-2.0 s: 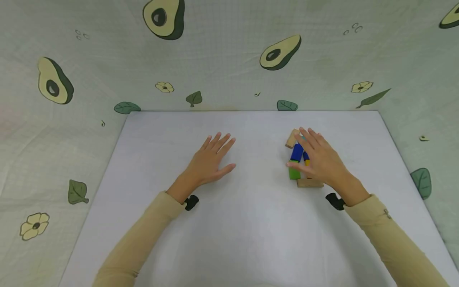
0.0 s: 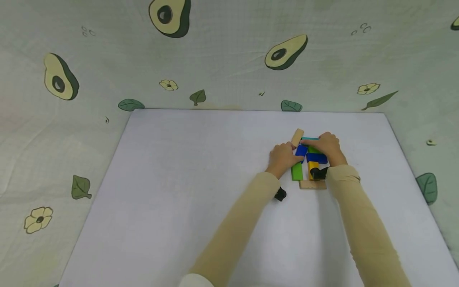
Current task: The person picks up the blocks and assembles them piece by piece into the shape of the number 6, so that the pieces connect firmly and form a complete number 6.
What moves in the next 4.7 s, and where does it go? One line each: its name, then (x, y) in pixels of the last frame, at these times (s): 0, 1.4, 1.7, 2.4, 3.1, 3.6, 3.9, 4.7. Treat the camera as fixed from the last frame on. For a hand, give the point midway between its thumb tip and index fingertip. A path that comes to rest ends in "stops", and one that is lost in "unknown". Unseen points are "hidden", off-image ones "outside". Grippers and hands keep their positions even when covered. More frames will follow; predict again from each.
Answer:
dark blue block: (301, 152) (285, 145) (275, 144) (250, 144) (233, 147) (229, 148) stops
teal block: (310, 140) (310, 135) (304, 134) (278, 136) (258, 137) (251, 136) (243, 136) (239, 134)
left hand: (302, 154) (286, 150) (276, 148) (250, 149) (232, 151) (228, 152) (225, 151) (225, 149)
right hand: (317, 140) (315, 134) (309, 131) (282, 134) (261, 135) (254, 132) (249, 134) (244, 132)

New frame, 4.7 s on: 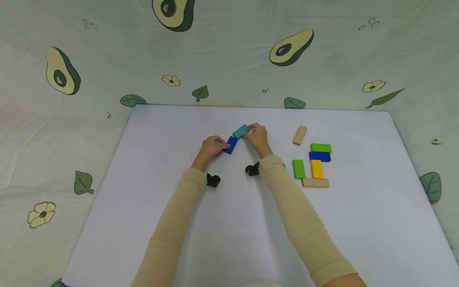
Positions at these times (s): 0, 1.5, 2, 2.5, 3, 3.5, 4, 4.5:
right hand: (247, 129) (247, 128) (250, 127) (276, 135) (302, 157) (305, 169) stops

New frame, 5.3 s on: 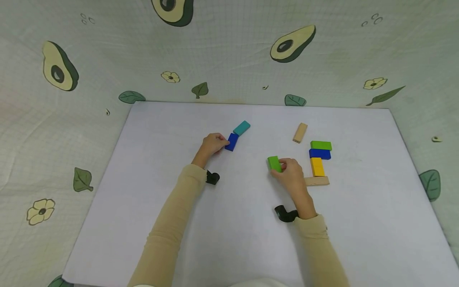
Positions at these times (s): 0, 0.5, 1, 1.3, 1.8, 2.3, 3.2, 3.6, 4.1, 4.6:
green block: (275, 164) (249, 166) (237, 165) (233, 165) (231, 160) stops
right hand: (279, 167) (251, 168) (238, 168) (237, 165) (235, 161) (234, 161) (235, 160) (235, 160) (238, 159) (261, 165)

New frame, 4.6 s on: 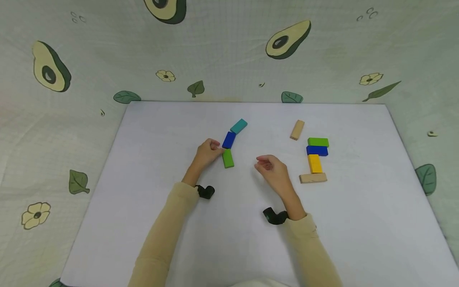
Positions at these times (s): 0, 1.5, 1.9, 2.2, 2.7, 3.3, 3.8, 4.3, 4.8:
plain wooden block: (313, 178) (312, 178) (311, 178) (309, 178) (294, 175) (262, 177) (244, 179) (238, 180) (236, 181)
right hand: (259, 163) (314, 179) (312, 180) (310, 180) (296, 176) (263, 178) (245, 180) (238, 180) (236, 176)

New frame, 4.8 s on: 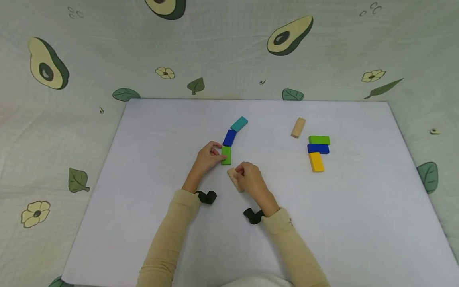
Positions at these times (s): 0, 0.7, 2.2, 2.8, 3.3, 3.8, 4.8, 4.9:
left hand: (224, 152) (224, 152) (224, 152) (224, 152) (222, 152) (221, 167) (227, 178) (227, 178)
right hand: (237, 174) (232, 172) (233, 171) (232, 171) (233, 169) (259, 165) (324, 157) (324, 158)

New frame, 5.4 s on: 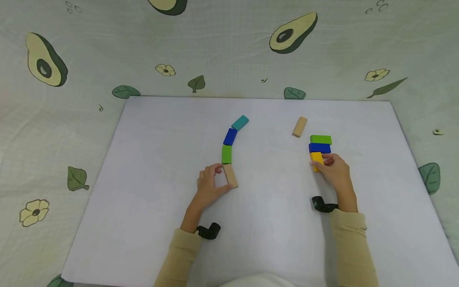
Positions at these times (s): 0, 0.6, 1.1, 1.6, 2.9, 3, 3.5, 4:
yellow block: (317, 161) (317, 161) (317, 162) (305, 165) (263, 185) (261, 186) (255, 189) (252, 189)
right hand: (323, 160) (323, 161) (324, 161) (308, 166) (267, 188) (265, 188) (259, 191) (255, 191)

